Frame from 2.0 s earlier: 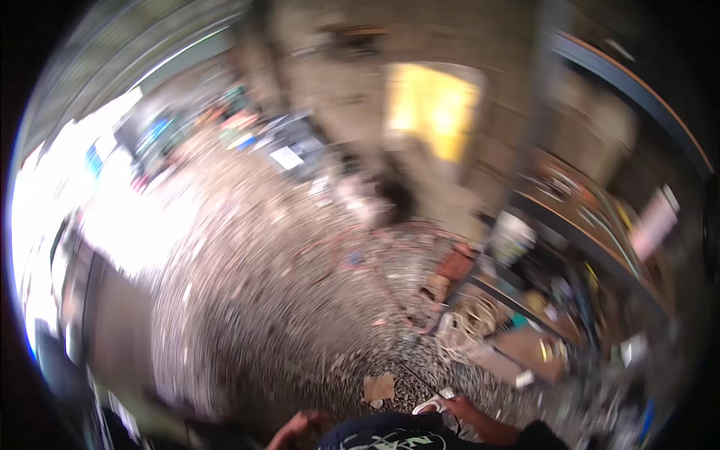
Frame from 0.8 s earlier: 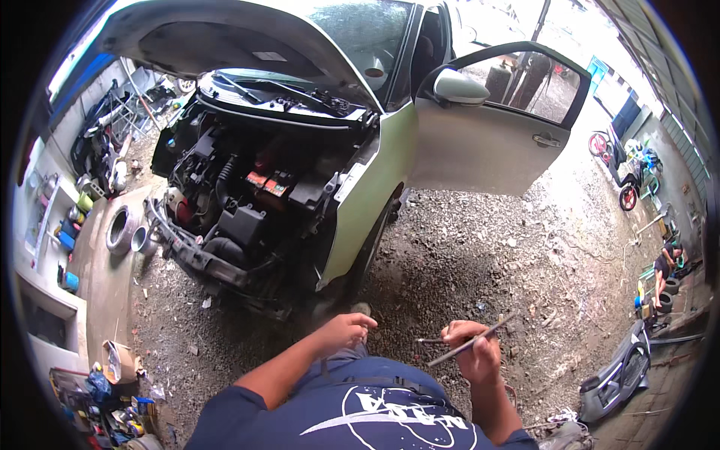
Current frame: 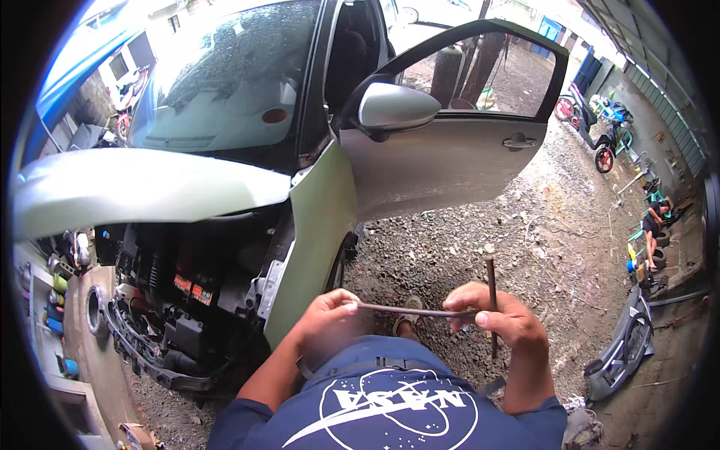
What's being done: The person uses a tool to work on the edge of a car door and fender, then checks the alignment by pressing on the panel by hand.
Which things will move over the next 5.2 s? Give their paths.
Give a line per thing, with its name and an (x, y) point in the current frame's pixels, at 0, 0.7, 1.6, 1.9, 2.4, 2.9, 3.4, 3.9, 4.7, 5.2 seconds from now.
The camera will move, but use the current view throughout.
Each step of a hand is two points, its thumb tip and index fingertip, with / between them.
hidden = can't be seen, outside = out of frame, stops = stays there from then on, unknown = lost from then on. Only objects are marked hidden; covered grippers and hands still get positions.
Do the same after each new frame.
metal T-handle socket wrench: (425, 313) (412, 205) (422, 194) (411, 191) (397, 192) (389, 183) (386, 183) (384, 183) (384, 179) (379, 181)
left hand: (357, 308)/(359, 305) (381, 189)/(387, 192) (358, 170)/(369, 176) (357, 166)/(366, 171) (357, 163)/(360, 165) (356, 161)/(353, 162) (360, 168)/(358, 170) (356, 168)/(353, 168) stops
right hand: (481, 319)/(453, 303) (447, 224)/(435, 213) (464, 211)/(452, 205) (450, 210)/(439, 204) (429, 213)/(422, 211) (414, 201)/(407, 199) (407, 197)/(401, 195) (404, 194)/(398, 191) (404, 191)/(399, 185) (401, 197)/(395, 193)

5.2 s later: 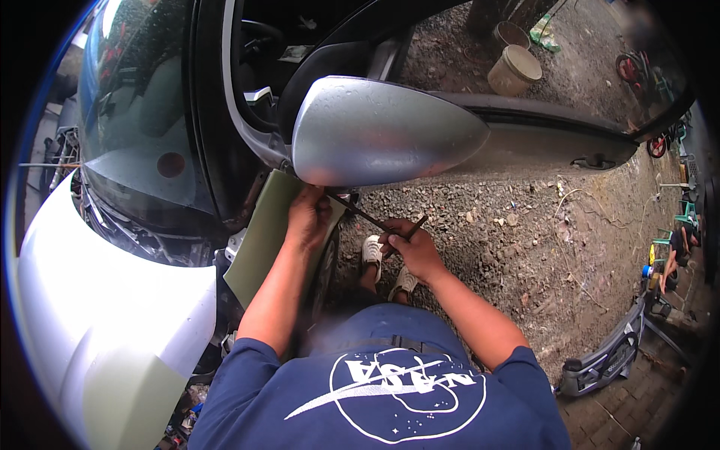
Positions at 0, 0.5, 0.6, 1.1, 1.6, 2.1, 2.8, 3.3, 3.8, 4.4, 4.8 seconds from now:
metal T-handle socket wrench: (359, 211) (361, 208) (361, 209) (367, 215) (366, 214) (368, 208) (373, 203) (374, 204) (372, 205) (371, 201) (369, 199)
left hand: (320, 183)/(319, 182) (321, 180)/(323, 175) (320, 179)/(322, 176) (322, 176)/(327, 175) (321, 175)/(326, 176) (319, 172)/(323, 173) (319, 172)/(324, 174) (340, 204)/(339, 201) (342, 178)/(346, 168) (331, 192)/(329, 190) (331, 191)/(330, 191)
right hand: (392, 238)/(385, 226) (396, 232)/(389, 223) (396, 233)/(389, 225) (408, 240)/(414, 216) (401, 243)/(403, 237) (406, 229)/(401, 242) (410, 236)/(415, 212) (407, 233)/(414, 212) (402, 235)/(410, 215) (407, 223)/(411, 218) (407, 217)/(405, 222)

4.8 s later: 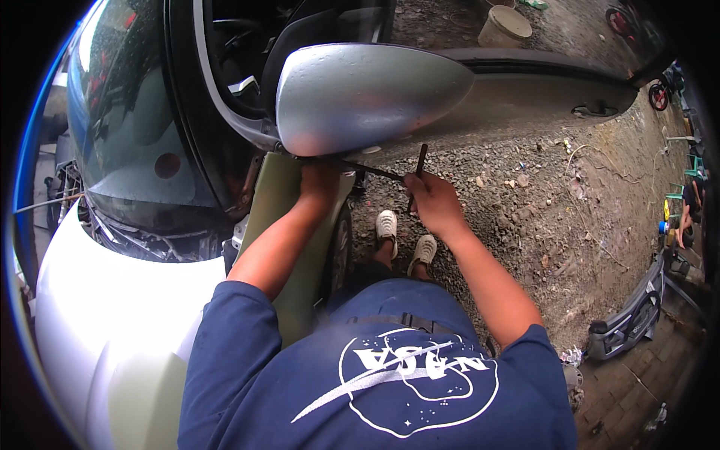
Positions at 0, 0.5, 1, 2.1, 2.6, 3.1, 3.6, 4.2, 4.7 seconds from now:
left hand: (333, 168)/(332, 168) (329, 167)/(329, 166) (331, 170)/(328, 170) (355, 157)/(370, 163) (354, 153)/(368, 159) stops
right hand: (409, 181)/(409, 187) (417, 175)/(412, 164) (414, 171)/(409, 173) (420, 180)/(419, 175) (426, 179)/(427, 159) (427, 171)/(427, 175) (426, 176)/(427, 169) (427, 167)/(426, 171) (421, 183)/(423, 177)

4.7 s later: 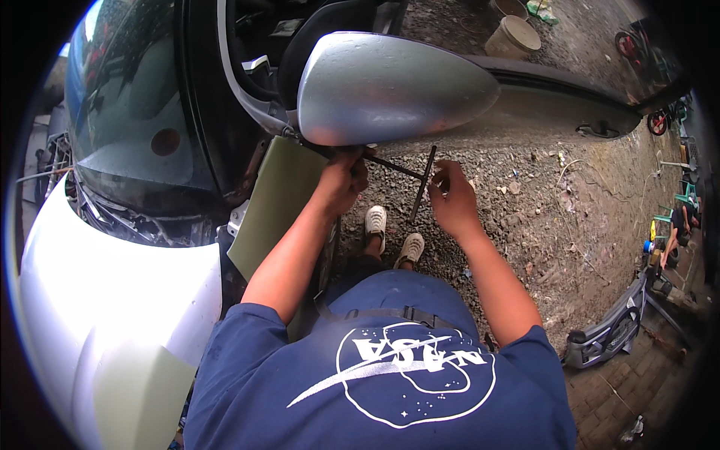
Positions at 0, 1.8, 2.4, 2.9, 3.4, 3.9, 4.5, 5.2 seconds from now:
metal T-handle socket wrench: (380, 161) (399, 153) (388, 112) (396, 105) (395, 116) (378, 146) (381, 154) (378, 147)
left hand: (357, 146)/(369, 153) (312, 286)/(317, 277) (227, 318)/(220, 307) (159, 236)/(163, 231) (167, 214)/(166, 213) (306, 307)/(302, 305) (328, 156)/(327, 134) (336, 154)/(333, 140)
right hand: (427, 182)/(429, 177) (435, 153)/(431, 173) (440, 126)/(436, 136) (450, 127)/(446, 137) (449, 139)/(443, 146) (423, 161)/(418, 165) (413, 162)/(406, 163) (428, 167)/(430, 153)

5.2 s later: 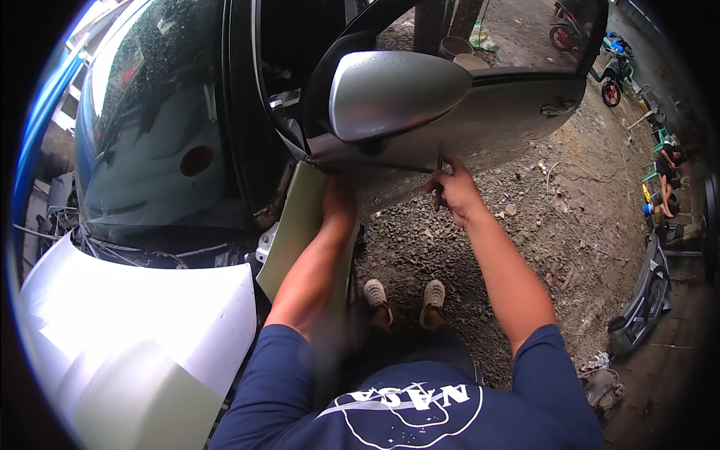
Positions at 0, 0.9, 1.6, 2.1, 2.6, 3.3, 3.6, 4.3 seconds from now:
right hand: (438, 170)/(436, 162) (431, 170)/(429, 184) (433, 168)/(433, 181) (434, 181)/(444, 150) (430, 167)/(428, 189) (431, 182)/(432, 182) (428, 174)/(430, 173) (426, 168)/(423, 183)

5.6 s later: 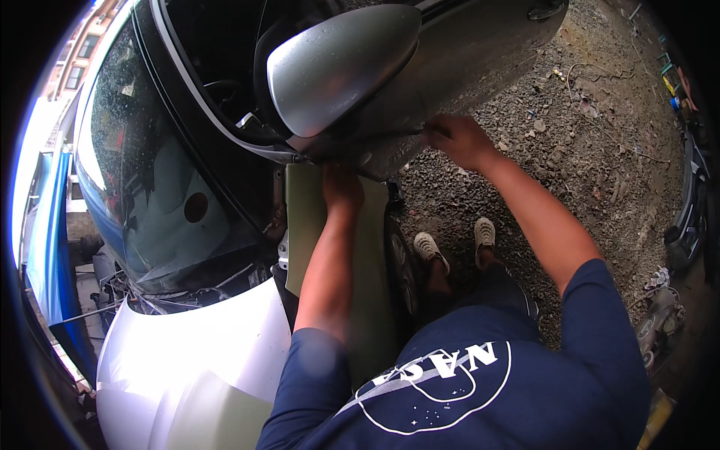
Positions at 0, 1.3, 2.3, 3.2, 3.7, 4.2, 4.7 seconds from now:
right hand: (429, 135)/(430, 123) (420, 121)/(422, 120) (420, 125)/(426, 125) (417, 148)/(404, 112) (401, 112)/(411, 133) (395, 144)/(429, 113) (391, 138)/(436, 99)

